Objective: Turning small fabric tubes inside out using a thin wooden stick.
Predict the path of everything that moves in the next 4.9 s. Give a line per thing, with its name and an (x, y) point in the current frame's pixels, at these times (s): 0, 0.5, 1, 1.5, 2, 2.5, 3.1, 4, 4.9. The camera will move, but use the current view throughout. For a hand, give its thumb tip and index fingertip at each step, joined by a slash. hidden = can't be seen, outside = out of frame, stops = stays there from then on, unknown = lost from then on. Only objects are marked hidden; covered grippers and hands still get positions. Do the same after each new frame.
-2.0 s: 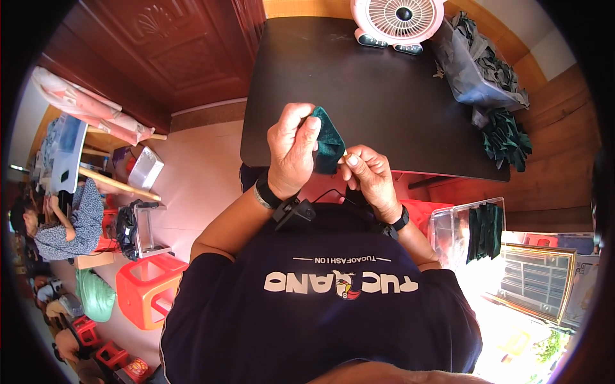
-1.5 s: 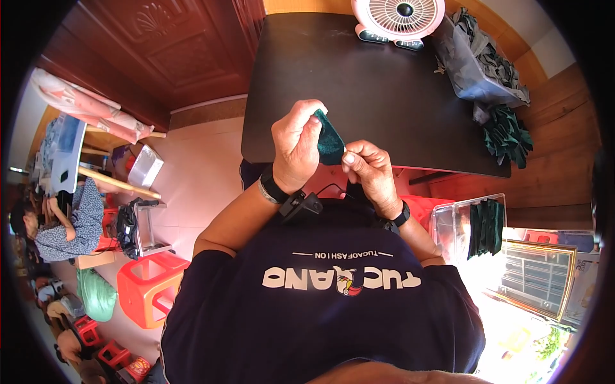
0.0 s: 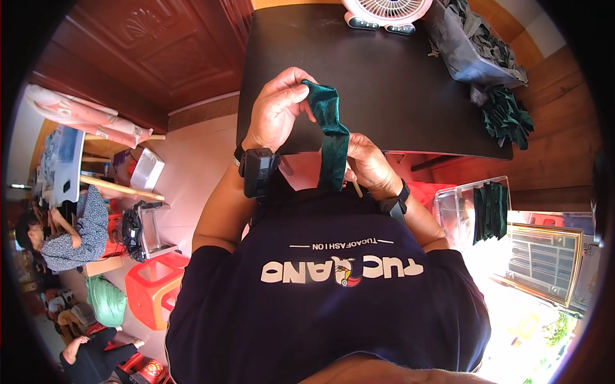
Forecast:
dark green velvet fabric tube: (332, 130) (332, 127) (330, 124) (319, 123) (315, 124) (322, 129) (325, 136) (326, 133) (310, 110)
thin wooden stick: (355, 182) (349, 167) (343, 147) (336, 127) (338, 127) (342, 148) hidden hidden (411, 86)
left hand: (304, 86)/(316, 87) (295, 83)/(309, 83) (297, 86)/(309, 86) (301, 86)/(310, 94) (289, 86)/(290, 95) (283, 81)/(312, 70) (300, 94)/(302, 105) (301, 87)/(294, 99) (250, 105)/(258, 95)
right hand: (339, 138)/(325, 152) (337, 133)/(321, 143) (339, 131)/(328, 144) (339, 133)/(332, 129) (346, 136)/(343, 127) (341, 134)/(329, 139) (342, 137)/(329, 141) (340, 139)/(334, 136) (422, 93)/(418, 84)

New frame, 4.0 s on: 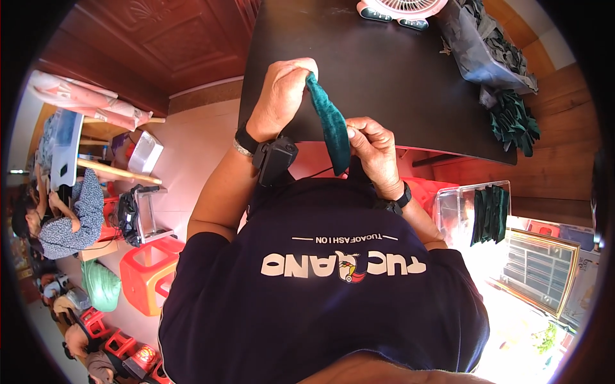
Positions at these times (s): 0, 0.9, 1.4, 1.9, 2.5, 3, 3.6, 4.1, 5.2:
dark green velvet fabric tube: (332, 123) (316, 98) (346, 95) (320, 102) (340, 104) (326, 132) (322, 116) (323, 115) (328, 121)
left hand: (310, 73)/(301, 85) (254, 90)/(263, 80) (304, 132)/(304, 95) (293, 147)/(287, 105) (299, 144)/(300, 104) (284, 148)/(295, 124) (257, 108)/(259, 91) (293, 144)/(299, 110) (226, 159)/(231, 151)
right hand: (347, 130)/(340, 126) (431, 90)/(428, 79) (305, 133)/(312, 91) (338, 125)/(352, 85) (296, 155)/(300, 100) (361, 151)/(358, 124) (400, 110)/(404, 100) (350, 136)/(359, 102) (357, 115)/(358, 94)

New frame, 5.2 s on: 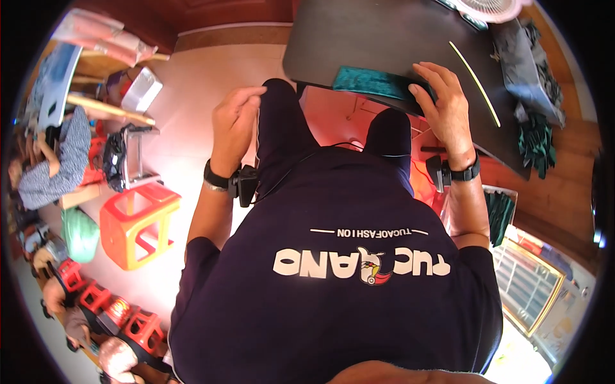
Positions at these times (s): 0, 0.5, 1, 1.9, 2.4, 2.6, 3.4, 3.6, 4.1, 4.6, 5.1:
dark green velvet fabric tube: (377, 84) (332, 82) (280, 84) (312, 72) (293, 93) (291, 85) (329, 74) (332, 77) (358, 75) (376, 62) (388, 77)
left hand: (253, 97)/(260, 89) (327, 87)/(327, 61) (243, 79)/(249, 66) (294, 75)/(308, 50) (275, 77)/(298, 70) (271, 68)/(298, 64) (317, 54)/(342, 51) (322, 55)/(343, 55) (354, 66)/(361, 68) (364, 93)/(362, 96) (353, 80)/(353, 87)
right hand: (414, 88)/(420, 68) (354, 85)/(350, 77) (251, 58)/(248, 50) (316, 61)/(304, 51) (306, 55)/(300, 54) (342, 48)/(333, 46) (354, 84)/(364, 67) (362, 82)/(379, 62) (388, 73)/(390, 60) (410, 43)/(407, 38) (442, 74)/(435, 72)

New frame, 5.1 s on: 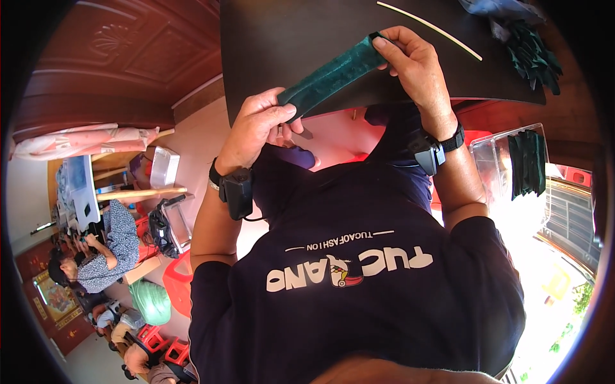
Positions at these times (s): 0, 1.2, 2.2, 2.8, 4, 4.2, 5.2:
dark green velvet fabric tube: (332, 77) (329, 81) (555, 139) (537, 163) hidden hidden hidden
left hand: (292, 106)/(300, 109) (275, 93)/(274, 76) (279, 91)/(275, 68) (280, 94)/(277, 69) (288, 102)/(284, 76) (289, 101)/(285, 75) outside
right hand: (376, 41)/(373, 43) (373, 56)/(381, 47) (574, 157)/(574, 158) (550, 187)/(547, 192) outside unknown

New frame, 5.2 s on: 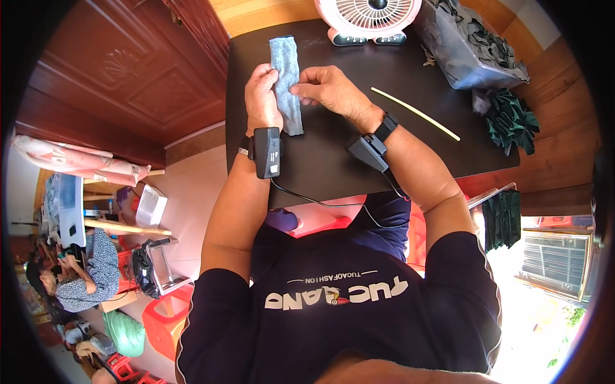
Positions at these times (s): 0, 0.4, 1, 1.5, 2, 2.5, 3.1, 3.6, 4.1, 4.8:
gray inside-out fabric tube: (286, 84) (307, 86) (302, 83) (303, 85) (297, 94) (301, 96) (291, 102) (289, 82) (296, 99) (293, 93)
left hand: (273, 71)/(279, 67) (296, 78)/(298, 79) (293, 81)/(295, 81) (298, 83)/(296, 88) (289, 86)/(294, 79) (291, 87)/(299, 79) (283, 82)/(290, 75) (279, 77)/(275, 77) (282, 85)/(286, 76) (288, 75)/(284, 65)
right hand: (291, 91)/(296, 95) (300, 85)/(305, 87) (307, 79)/(304, 84) (305, 86)/(306, 90) (300, 93)/(299, 97) (307, 85)/(309, 84) (300, 88)/(302, 85) (299, 90)/(300, 87) (304, 82)/(305, 80) (303, 81)/(306, 75)

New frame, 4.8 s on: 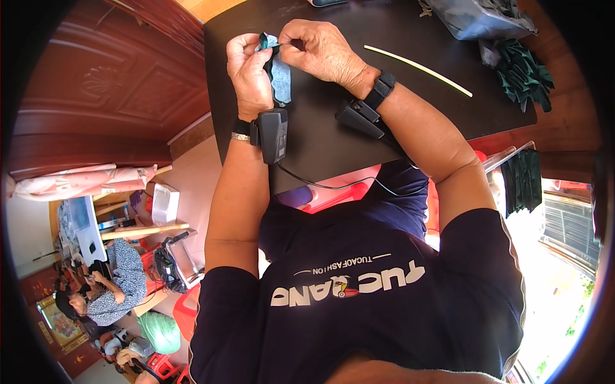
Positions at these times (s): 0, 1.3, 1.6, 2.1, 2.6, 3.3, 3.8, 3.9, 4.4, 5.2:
gray inside-out fabric tube: (277, 65) (284, 71) (275, 75) (287, 70) (285, 52) (290, 61) (286, 60) (286, 60) (286, 67) (288, 71)
left hand: (266, 48)/(260, 38) (273, 49)/(276, 40) (262, 56)/(270, 46) (263, 59)/(273, 51) (267, 47)/(276, 38) (265, 52)/(282, 40) (281, 57)/(282, 51) (281, 52)/(282, 46) (279, 53)/(283, 52) (288, 54)/(288, 56)
right hand: (285, 50)/(287, 43) (287, 53)/(290, 49) (285, 58)/(283, 54) (292, 54)/(291, 51) (290, 27)/(290, 28) (299, 32)/(299, 32) (297, 30)/(296, 27) (298, 29)/(293, 26) (296, 46)/(290, 43) (298, 36)/(289, 31)

